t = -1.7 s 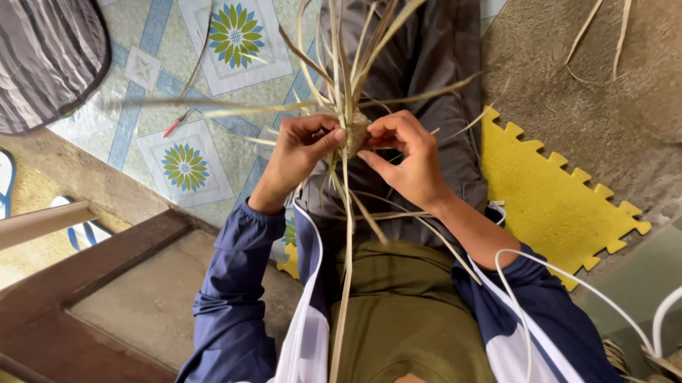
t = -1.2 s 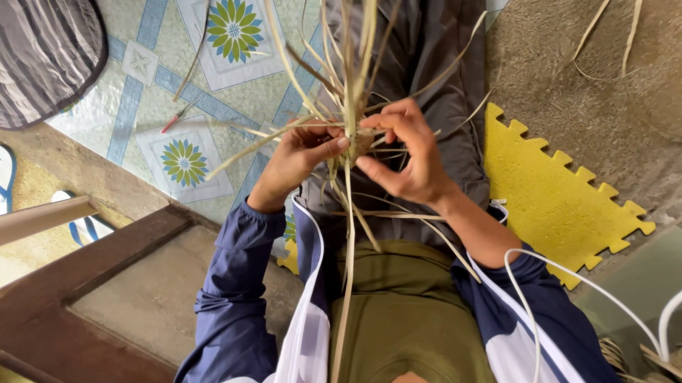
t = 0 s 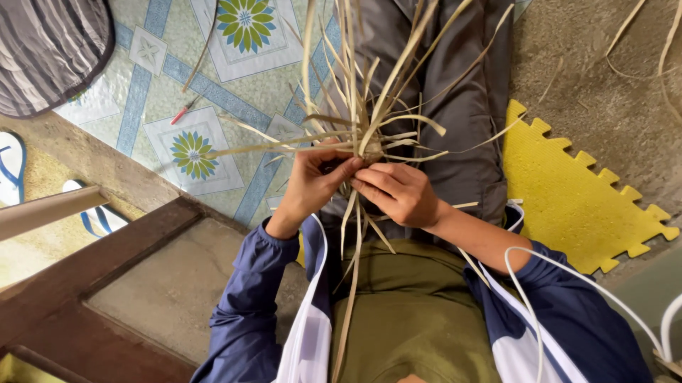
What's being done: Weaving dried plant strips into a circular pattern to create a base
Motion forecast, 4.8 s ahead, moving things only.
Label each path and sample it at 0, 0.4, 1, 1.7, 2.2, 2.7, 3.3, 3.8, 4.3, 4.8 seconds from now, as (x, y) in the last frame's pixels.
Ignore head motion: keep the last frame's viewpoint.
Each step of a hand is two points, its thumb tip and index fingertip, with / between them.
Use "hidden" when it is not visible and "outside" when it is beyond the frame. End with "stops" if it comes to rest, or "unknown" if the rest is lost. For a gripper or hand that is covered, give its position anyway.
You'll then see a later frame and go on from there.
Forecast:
woven bundle of dried plant strips: (363, 151) (362, 149) (361, 158) (390, 120) (389, 97) (384, 96) (381, 99) (378, 105) (369, 111) (367, 113)
left hand: (368, 158)/(367, 158) (358, 157)/(354, 157) (370, 164)/(366, 161) (399, 122)/(390, 119) (393, 111)/(393, 104) (391, 104)/(392, 105) (389, 96)/(389, 110) (371, 106)/(376, 113) (368, 114)/(372, 107) (351, 118)/(358, 117)
right hand: (360, 185)/(353, 181) (389, 144)/(386, 137) (371, 160)/(371, 153) (400, 137)/(407, 137) (408, 116)/(393, 111) (398, 102)/(399, 90) (378, 124)/(378, 121) (416, 101)/(414, 93) (373, 117)/(374, 102) (388, 98)/(392, 90)

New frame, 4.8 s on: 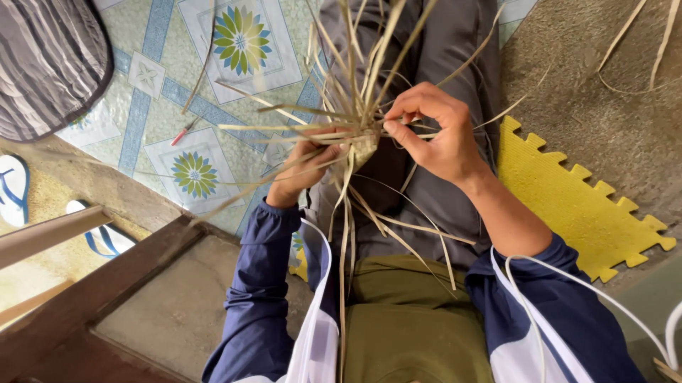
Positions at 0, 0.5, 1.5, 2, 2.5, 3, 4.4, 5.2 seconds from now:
woven bundle of dried plant strips: (363, 139) (362, 143) (366, 145) (370, 143) (369, 142) (363, 145) (372, 125) (375, 123)
left hand: (347, 143)/(355, 141) (353, 145)/(354, 144) (351, 152)/(356, 147) (379, 155)/(377, 151) (369, 151)/(370, 149) (366, 156)/(367, 162) (372, 138)/(366, 135) (375, 137)/(372, 130)
right hand: (383, 126)/(387, 119) (373, 121)/(373, 111) (377, 123)/(381, 121) (374, 143)/(372, 142) (375, 159)/(368, 160) (370, 148)/(370, 147) (384, 133)/(378, 126) (381, 135)/(382, 128)

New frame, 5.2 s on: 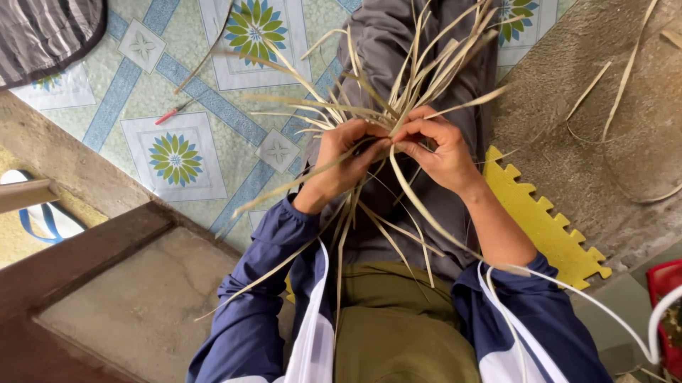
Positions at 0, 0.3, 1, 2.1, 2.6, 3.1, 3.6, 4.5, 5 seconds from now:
woven bundle of dried plant strips: (391, 131) (389, 133) (392, 139) (373, 148) (370, 150) (367, 153) (370, 152) (383, 151) (379, 155)
left hand: (392, 144)/(389, 136) (388, 145)/(387, 141) (387, 148)/(381, 150) (370, 138)/(363, 144) (363, 140)/(358, 144) (357, 143)/(349, 146) (362, 143)/(354, 145) (389, 160)/(381, 167) (377, 164)/(368, 162)
right hand: (393, 143)/(395, 137) (389, 144)/(392, 140) (386, 138)/(399, 130) (387, 158)/(389, 150) (392, 133)/(396, 124) (379, 139)/(388, 135) (387, 135)/(393, 133) (388, 155)/(392, 153) (371, 180)/(369, 177)

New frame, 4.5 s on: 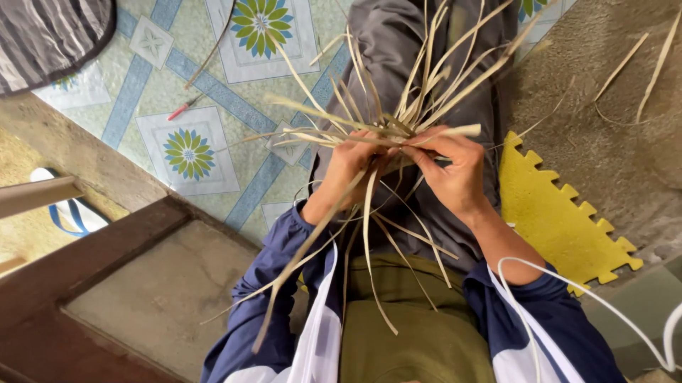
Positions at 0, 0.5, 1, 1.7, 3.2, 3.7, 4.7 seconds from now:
woven bundle of dried plant strips: (395, 140) (391, 145) (389, 146) (386, 144) (390, 142) (386, 145) (382, 154)
left hand: (401, 150)/(393, 157) (389, 155)/(380, 153) (386, 158)/(382, 151) (384, 153)/(368, 132) (389, 156)/(386, 148) (384, 157)/(387, 150) (380, 155)/(372, 151)
right hand: (401, 145)/(404, 142) (383, 172)/(381, 168) (393, 148)/(394, 148) (399, 150)/(400, 149) (395, 151)/(394, 150) (389, 145)/(394, 139) (381, 176)/(377, 171)

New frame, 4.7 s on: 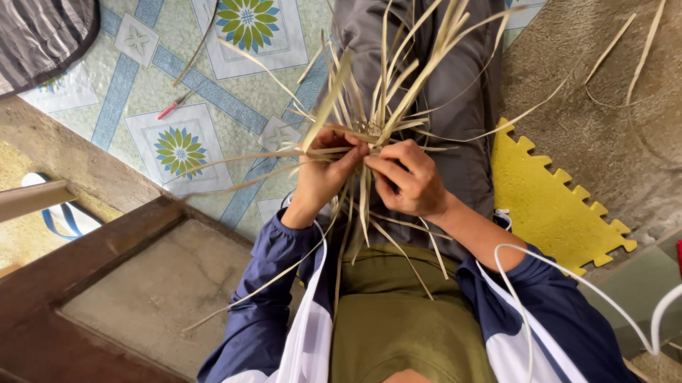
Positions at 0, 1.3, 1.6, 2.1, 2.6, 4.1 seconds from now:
woven bundle of dried plant strips: (372, 144) (372, 140) (391, 120) (378, 124) stops
left hand: (370, 145)/(362, 141) (369, 143)/(345, 139) (395, 120)/(367, 112) (382, 141)/(363, 130) (370, 146)/(371, 141) (378, 140)/(379, 131)
right hand: (371, 165)/(367, 161) (373, 155)/(371, 158) (391, 138)/(390, 139) (389, 133)/(384, 123) (389, 153)/(392, 147) (376, 130)/(387, 127)

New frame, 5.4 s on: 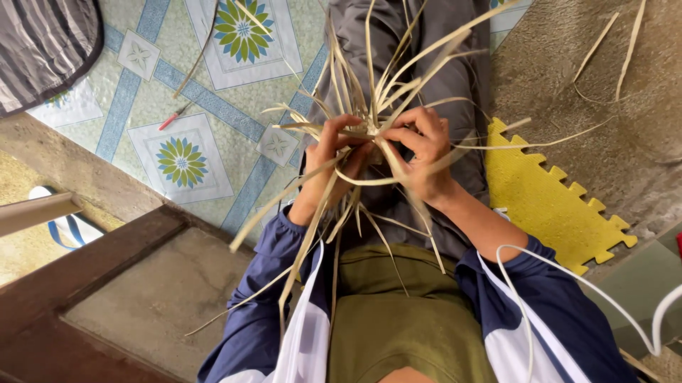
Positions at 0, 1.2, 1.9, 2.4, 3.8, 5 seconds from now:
woven bundle of dried plant strips: (372, 132) (372, 120) (368, 119) (365, 119) (377, 119) (379, 120)
left hand: (373, 149)/(359, 118) (370, 126)/(351, 93) (370, 135)/(354, 120) (371, 133)/(356, 125) (368, 134)/(370, 133) (377, 133)/(377, 131)
right hand: (377, 137)/(382, 137) (371, 137)/(369, 134) (380, 129)/(375, 116) (379, 129)/(375, 115) (389, 112)/(383, 111) (378, 129)/(383, 121)

